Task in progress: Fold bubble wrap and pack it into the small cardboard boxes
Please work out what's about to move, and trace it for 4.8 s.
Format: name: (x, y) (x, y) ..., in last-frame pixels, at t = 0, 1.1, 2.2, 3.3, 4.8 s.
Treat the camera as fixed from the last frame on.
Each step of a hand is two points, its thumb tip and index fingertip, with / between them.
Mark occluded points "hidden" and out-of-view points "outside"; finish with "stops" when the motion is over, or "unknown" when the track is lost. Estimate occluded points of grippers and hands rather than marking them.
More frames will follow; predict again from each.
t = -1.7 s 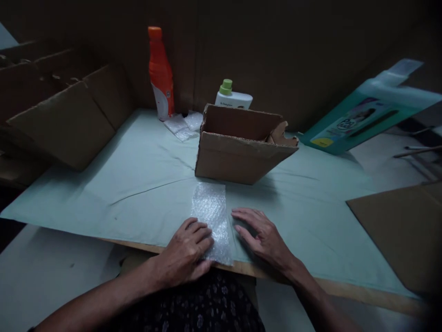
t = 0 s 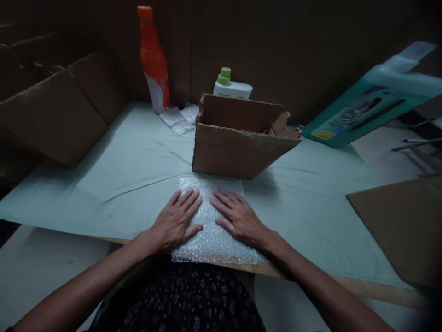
square bubble wrap sheet: (211, 223) (209, 224) (214, 231) (219, 218) (220, 221)
left hand: (201, 223)/(204, 199) (173, 222)/(173, 230) (193, 197)/(200, 193) (210, 235)/(217, 227) (208, 217)/(207, 205)
right hand: (219, 217)/(212, 199) (239, 257)/(236, 225) (235, 256)/(228, 225) (236, 246)/(233, 215) (223, 218)/(224, 213)

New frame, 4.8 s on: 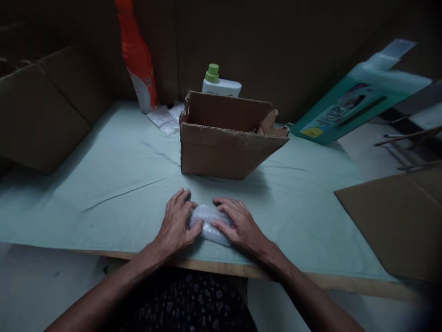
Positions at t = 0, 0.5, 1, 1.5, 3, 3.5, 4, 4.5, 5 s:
small cardboard box with red packets: (228, 138) (228, 138) (234, 142) (232, 138) (272, 149) (121, 149) (116, 141) (108, 118) (102, 89)
square bubble wrap sheet: (210, 224) (221, 233) (317, 144) (211, 165) (98, 75) stops
left hand: (197, 220)/(197, 208) (206, 205)/(209, 176) (198, 158)/(204, 159) (194, 153)/(203, 151) (222, 162)/(210, 136) (87, 174)/(84, 161) (81, 142)/(86, 142) (108, 151)/(107, 141) (120, 136)/(117, 128)
right hand: (213, 221)/(215, 215) (228, 237)/(222, 228) (315, 124)/(306, 124) (217, 152)/(218, 154) (281, 171)/(282, 170) (165, 158)/(166, 149) (157, 184)/(151, 161) (140, 152)/(137, 142) (131, 140)/(127, 124)

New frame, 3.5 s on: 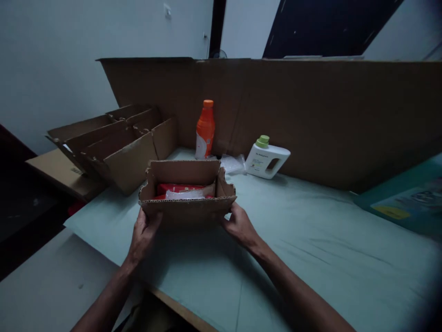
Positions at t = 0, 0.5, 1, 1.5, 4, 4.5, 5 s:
small cardboard box with red packets: (186, 196) (176, 185) (175, 165) (174, 144) stops
cardboard box with white and purple packs: hidden hidden hidden hidden (308, 230) (264, 211) (263, 212)
left hand: (162, 212)/(157, 198) (156, 182)/(157, 181) (168, 190)/(168, 180) (175, 176)/(174, 170) (247, 239)/(244, 204) (203, 187)/(208, 180) (201, 165)/(199, 165)
right hand: (216, 211)/(217, 201) (202, 231)/(202, 208) (189, 194)/(188, 184) (182, 180)/(182, 168) (310, 268)/(313, 265) (280, 247)/(279, 248) (282, 244)/(280, 245)

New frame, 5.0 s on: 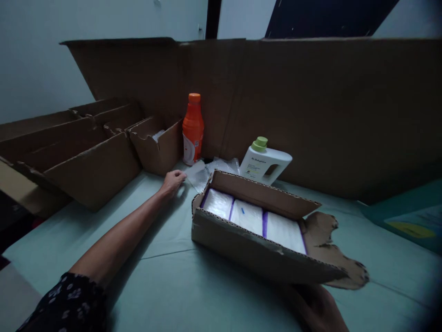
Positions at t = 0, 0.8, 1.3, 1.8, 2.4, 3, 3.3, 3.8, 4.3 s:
cardboard box with white and purple packs: (259, 232) (250, 230) stops
long bubble wrap strip: (197, 175) (205, 299) outside (194, 326) (212, 313) outside outside outside outside
left hand: (188, 171)/(186, 171) (203, 303)/(202, 293) (171, 309)/(167, 308) (158, 293)/(165, 284) (160, 301)/(170, 274) (184, 276)/(194, 272) outside outside/(201, 293) outside
right hand: (283, 280)/(280, 278) (221, 298)/(214, 251) outside/(270, 316) unknown

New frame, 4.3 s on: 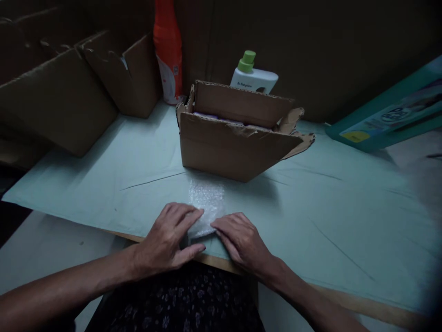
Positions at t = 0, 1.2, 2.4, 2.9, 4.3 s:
cardboard box with white and purple packs: (237, 134) (237, 134) (239, 135) (242, 126) (242, 139)
long bubble wrap strip: (206, 208) (209, 225) (291, 98) (223, 109) (290, 99)
left hand: (198, 234)/(204, 207) (195, 223)/(203, 202) (196, 148)/(208, 146) (220, 117)/(217, 123) unknown
right hand: (217, 228)/(208, 225) (213, 225)/(211, 218) (312, 101)/(310, 97) (227, 115)/(236, 131) (383, 57)/(403, 40)

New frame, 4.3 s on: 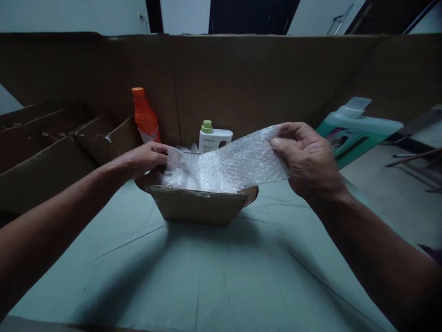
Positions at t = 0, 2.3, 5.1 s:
long bubble wrap strip: (224, 166) (68, 159) (68, 159)
right hand: (267, 142)/(272, 135) outside (102, 262)/(104, 250)

